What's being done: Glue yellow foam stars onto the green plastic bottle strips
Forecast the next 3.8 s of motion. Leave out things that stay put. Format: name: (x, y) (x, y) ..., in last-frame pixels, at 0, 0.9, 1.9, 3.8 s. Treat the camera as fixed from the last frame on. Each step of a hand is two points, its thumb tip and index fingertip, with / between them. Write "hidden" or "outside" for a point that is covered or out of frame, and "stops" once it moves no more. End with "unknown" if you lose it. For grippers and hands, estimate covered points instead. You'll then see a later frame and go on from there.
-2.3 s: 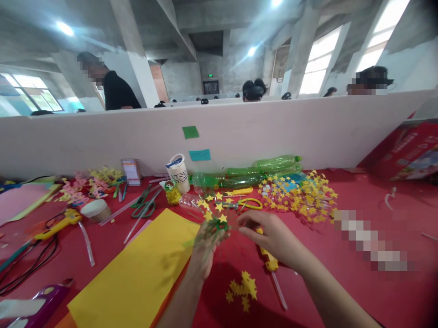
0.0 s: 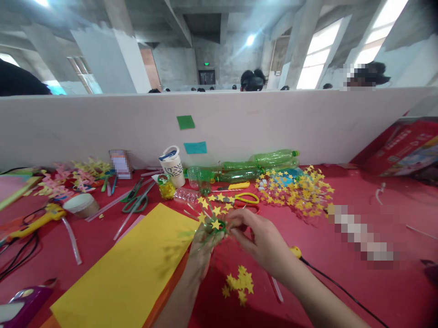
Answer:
right hand: (238, 230)/(230, 224) (232, 236)/(230, 238) (230, 244)/(222, 236) (233, 243)/(220, 228)

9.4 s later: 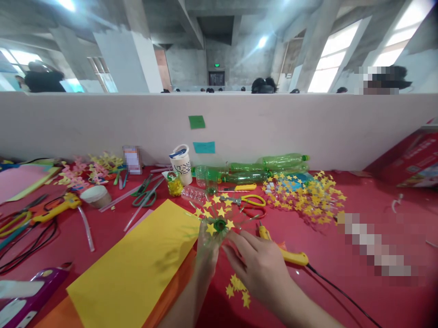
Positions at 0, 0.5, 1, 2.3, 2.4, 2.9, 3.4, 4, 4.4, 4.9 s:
yellow hot glue gun: (275, 249) (275, 249) (275, 249) (275, 249) (275, 249) (275, 249) (273, 250) (274, 231) (257, 251) (254, 252)
small yellow foam star: hidden hidden hidden (234, 282) (233, 280) (239, 269) (239, 254) (222, 225) (217, 228) (220, 230)
right hand: (230, 249)/(226, 245) (247, 213)/(245, 203) (245, 216)/(240, 215) (245, 282)/(244, 282) (244, 281)/(242, 281) (246, 268)/(245, 272) (281, 256)/(268, 240) (270, 244)/(270, 236) (252, 266)/(248, 259) (248, 266)/(245, 254)

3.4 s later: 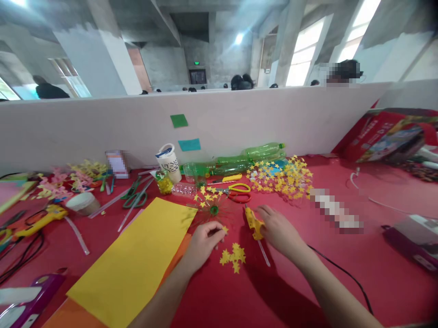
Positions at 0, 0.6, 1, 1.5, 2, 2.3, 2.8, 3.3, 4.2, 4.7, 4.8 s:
yellow hot glue gun: (256, 225) (254, 208) (240, 227) (238, 228) stops
small yellow foam star: (225, 231) (209, 209) (205, 212) stops
left hand: (224, 231)/(225, 239) (208, 210)/(211, 214) (202, 214)/(206, 219) (206, 216)/(209, 222) stops
right hand: (262, 228)/(251, 218) (250, 218)/(250, 212) (236, 237)/(234, 234) (233, 239)/(232, 231) (234, 238)/(230, 232) (233, 239)/(231, 234) (232, 237)/(231, 238) (232, 238)/(232, 240) (232, 239)/(235, 244) stops

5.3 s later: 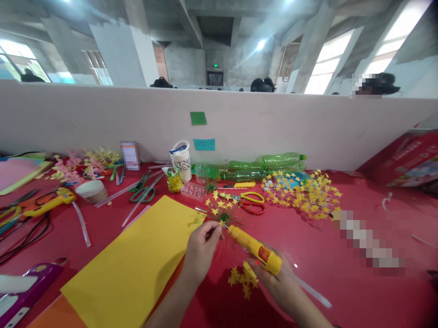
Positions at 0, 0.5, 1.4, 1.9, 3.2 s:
yellow hot glue gun: (255, 248) (263, 245) (285, 251) stops
small yellow foam star: (222, 224) (224, 225) (237, 246) (227, 243) (226, 223)
left hand: (221, 226)/(223, 234) (222, 228)/(224, 232) (233, 248)/(234, 254) (226, 237)/(226, 247) (227, 228)/(230, 223)
right hand: (249, 259)/(253, 266) (256, 251)/(261, 258) (245, 251)/(237, 249) (244, 250)/(240, 255) (231, 222)/(232, 222)

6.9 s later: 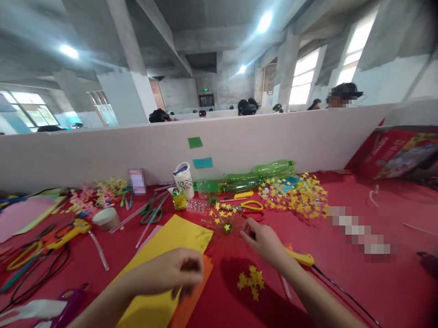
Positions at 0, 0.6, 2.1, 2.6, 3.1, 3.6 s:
small yellow foam star: (227, 228) (233, 225) (241, 222) stops
small yellow foam star: hidden hidden hidden (244, 272) (246, 268) (244, 259)
left hand: (196, 288)/(197, 289) (208, 235)/(208, 233) (237, 263)/(238, 270) (239, 271)/(242, 274) (244, 270)/(244, 279) (246, 262)/(245, 268)
right hand: (244, 232)/(246, 232) (254, 226)/(250, 226) (247, 282)/(247, 277) (253, 273)/(252, 273) (252, 267)/(251, 269) (250, 264)/(246, 264)

